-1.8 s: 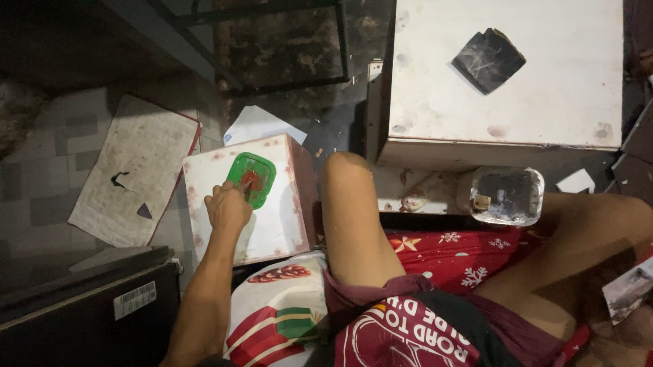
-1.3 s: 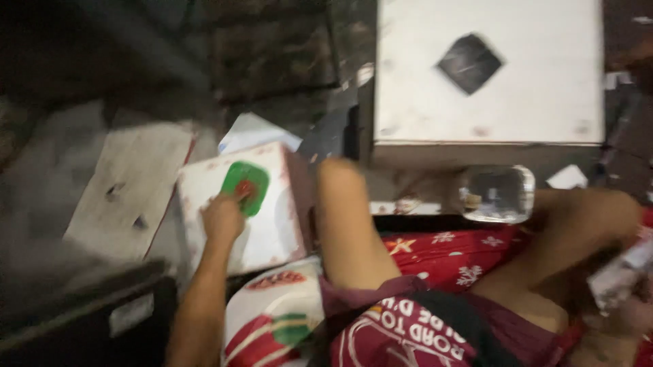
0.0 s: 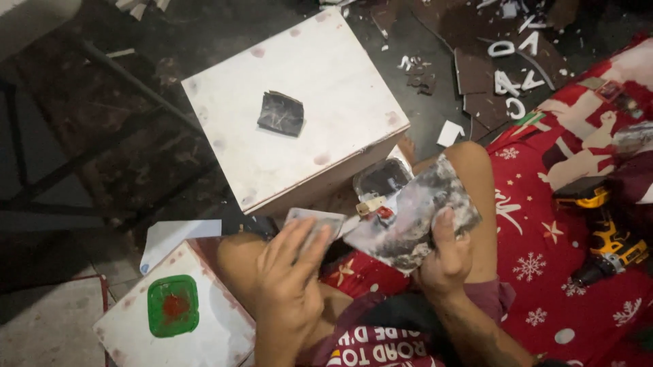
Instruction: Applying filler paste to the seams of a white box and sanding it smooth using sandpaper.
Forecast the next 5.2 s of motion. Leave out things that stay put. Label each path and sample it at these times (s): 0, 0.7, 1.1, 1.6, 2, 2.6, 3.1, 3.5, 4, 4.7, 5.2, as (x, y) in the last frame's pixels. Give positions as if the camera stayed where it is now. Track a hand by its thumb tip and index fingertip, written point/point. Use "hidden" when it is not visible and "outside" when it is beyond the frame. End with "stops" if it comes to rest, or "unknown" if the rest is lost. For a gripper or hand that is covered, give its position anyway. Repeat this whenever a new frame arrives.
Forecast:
large putty-crusted metal scraper: (413, 217) (413, 234) (398, 246) (400, 233) (426, 253) (398, 209) (367, 255) (390, 251) (439, 239) (404, 231) (403, 245)
smaller gray metal scraper: (311, 229) (344, 253) (338, 254) (333, 263) (350, 260) (324, 277) (298, 273) (356, 284) (347, 277) (351, 260) (348, 253)
left hand: (317, 273)/(332, 229) (357, 291)/(373, 253) (350, 285)/(359, 249) (329, 299)/(350, 267) (337, 293)/(359, 253) (306, 282)/(296, 240) (279, 274)/(269, 241) (341, 334)/(361, 312) (337, 293)/(358, 254) (360, 300)/(378, 263) (355, 283)/(369, 249)
right hand: (444, 223)/(427, 225) (410, 245)/(402, 242) (394, 258)/(385, 252) (411, 240)/(403, 235) (451, 250)/(434, 256) (427, 227)/(394, 237) (367, 266)/(372, 285) (412, 235)/(386, 224) (458, 234)/(451, 216) (405, 250)/(396, 240) (398, 257)/(384, 249)

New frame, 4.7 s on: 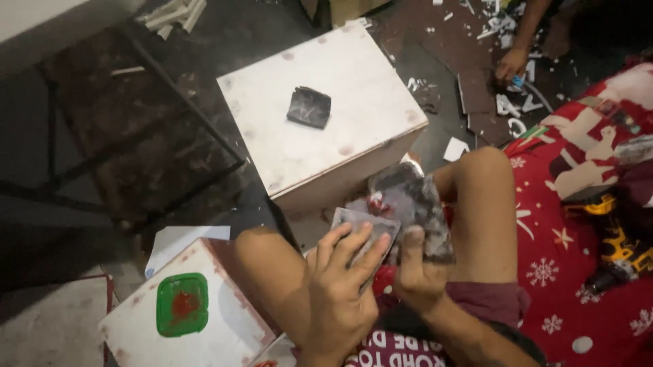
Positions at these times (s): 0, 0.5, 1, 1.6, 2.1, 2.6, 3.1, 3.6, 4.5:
large putty-crusted metal scraper: (410, 214) (410, 223) (395, 226) (416, 221) (420, 213) (409, 217) (398, 229) (435, 203) (406, 213)
smaller gray metal scraper: (362, 236) (359, 229) (326, 245) (326, 233) (367, 236) (361, 235) (342, 253) (319, 244) (300, 244)
left hand: (370, 275)/(388, 237) (365, 259)/(379, 223) (322, 261)/(320, 229) (338, 258)/(340, 225) (376, 277)/(395, 240) (366, 263)/(382, 229) (344, 270)/(348, 236) (323, 253)/(318, 223) (289, 252)/(278, 226)
right hand: (411, 231)/(402, 223) (405, 234)/(392, 229) (414, 225)/(399, 215) (433, 228)/(418, 223) (421, 224)/(414, 217) (409, 223)/(399, 232) (417, 224)/(407, 193) (468, 205)/(438, 201) (427, 210)/(410, 209)

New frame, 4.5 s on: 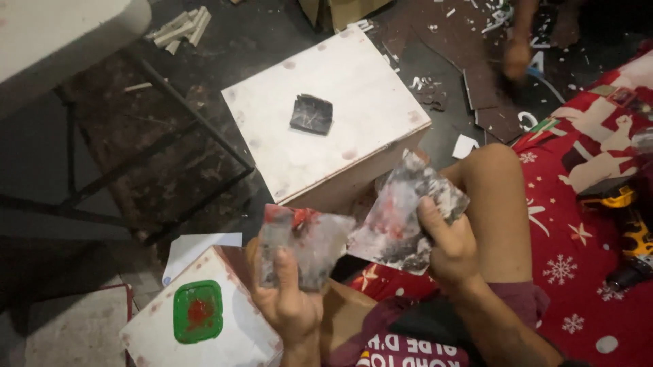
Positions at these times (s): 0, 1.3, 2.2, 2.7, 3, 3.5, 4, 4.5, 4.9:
large putty-crusted metal scraper: (406, 214) (412, 212) (398, 215) (400, 207) (390, 228) (414, 219) (375, 263) (407, 254) (414, 196)
smaller gray metal scraper: (301, 247) (357, 241) (340, 240) (360, 243) (336, 243) (338, 232) (266, 282) (299, 262) (295, 266)
left hand: (291, 255)/(280, 230) (371, 277)/(385, 241) (349, 259)/(355, 231) (353, 277)/(371, 244) (340, 282)/(343, 263) (340, 263)/(353, 235) (247, 281)/(232, 258) (297, 261)/(281, 242) (273, 271)/(269, 269)
right hand: (426, 210)/(411, 209) (413, 228)/(405, 222) (406, 226)/(395, 232) (406, 220)/(399, 228) (410, 216)/(394, 227) (431, 219)/(414, 213) (385, 236)/(369, 238) (416, 226)/(395, 225) (441, 202)/(420, 193)

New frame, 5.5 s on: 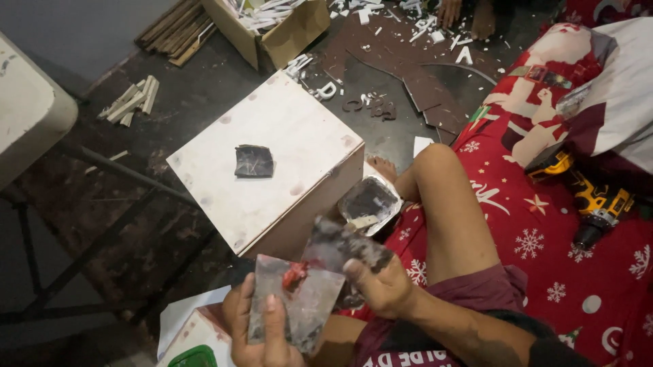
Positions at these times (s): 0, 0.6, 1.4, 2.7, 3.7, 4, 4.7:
large putty-crusted metal scraper: (345, 257) (343, 249) (356, 237) (354, 240) (371, 223) (353, 230) (345, 250)
smaller gray metal scraper: (292, 301) (288, 287) (274, 275) (318, 275) (288, 277) (284, 306) (272, 309)
left hand: (273, 306)/(256, 281) (286, 318)/(283, 293) (294, 295)/(286, 268) (317, 310)/(326, 273) (288, 308)/(290, 274) (264, 310)/(255, 274) (270, 317)/(275, 286)
right hand: (349, 262)/(341, 265) (360, 228)/(340, 236) (374, 237)/(354, 239) (356, 254)/(340, 231) (394, 225)/(382, 209) (376, 253)/(376, 234) (362, 238)/(340, 243)

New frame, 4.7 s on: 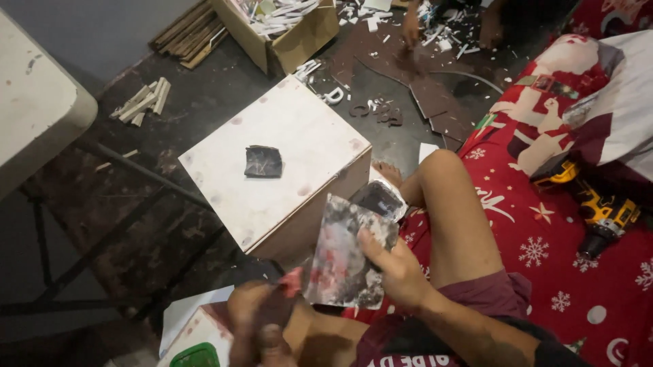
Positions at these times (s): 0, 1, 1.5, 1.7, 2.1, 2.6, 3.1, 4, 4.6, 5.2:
large putty-crusted metal scraper: (350, 252) (354, 255) (367, 234) (362, 252) (367, 233) (359, 253) (349, 262) (362, 242) (338, 289) (346, 269)
smaller gray metal scraper: (278, 308) (301, 276) (321, 270) (313, 268) (338, 270) (324, 272) (305, 282) (303, 297) (256, 310) (279, 296)
left hand: (275, 315)/(281, 285) (324, 297)/(316, 270) (335, 296)/(336, 266) (335, 289)/(328, 257) (336, 305)/(347, 266) (335, 299)/(339, 265) (313, 326)/(301, 301) (283, 304)/(272, 271) (229, 310)/(215, 296) unknown
right hand: (366, 240)/(345, 244) (353, 263)/(334, 241) (380, 244)/(364, 245) (367, 259)/(346, 248) (374, 250)/(363, 249) (353, 266)/(340, 257) (362, 246)/(345, 248) (377, 252)/(374, 250) (344, 276)/(340, 272) (346, 240)/(333, 248)

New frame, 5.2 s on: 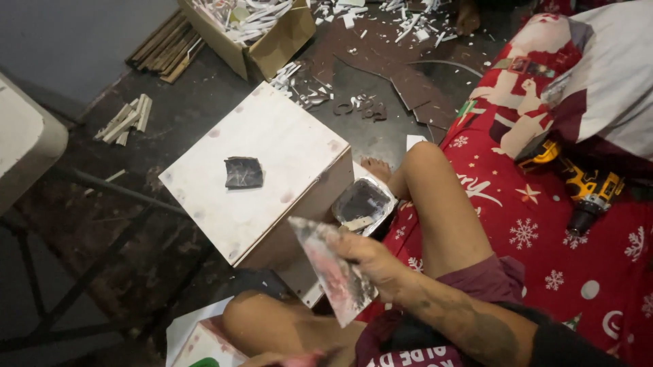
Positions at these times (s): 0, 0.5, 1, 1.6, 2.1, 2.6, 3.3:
large putty-crusted metal scraper: (335, 270) (336, 270) (354, 240) (346, 236) (341, 248) (338, 263) (365, 236)
smaller gray metal scraper: (271, 304) (293, 286) (279, 281) (325, 281) (315, 277) (294, 282) (284, 289)
right hand: (332, 241)/(321, 250) (348, 246)/(328, 250) (375, 236)/(358, 234) (350, 254)/(337, 226) (343, 261)/(328, 241) (349, 247)/(338, 261) (391, 222)/(377, 235)

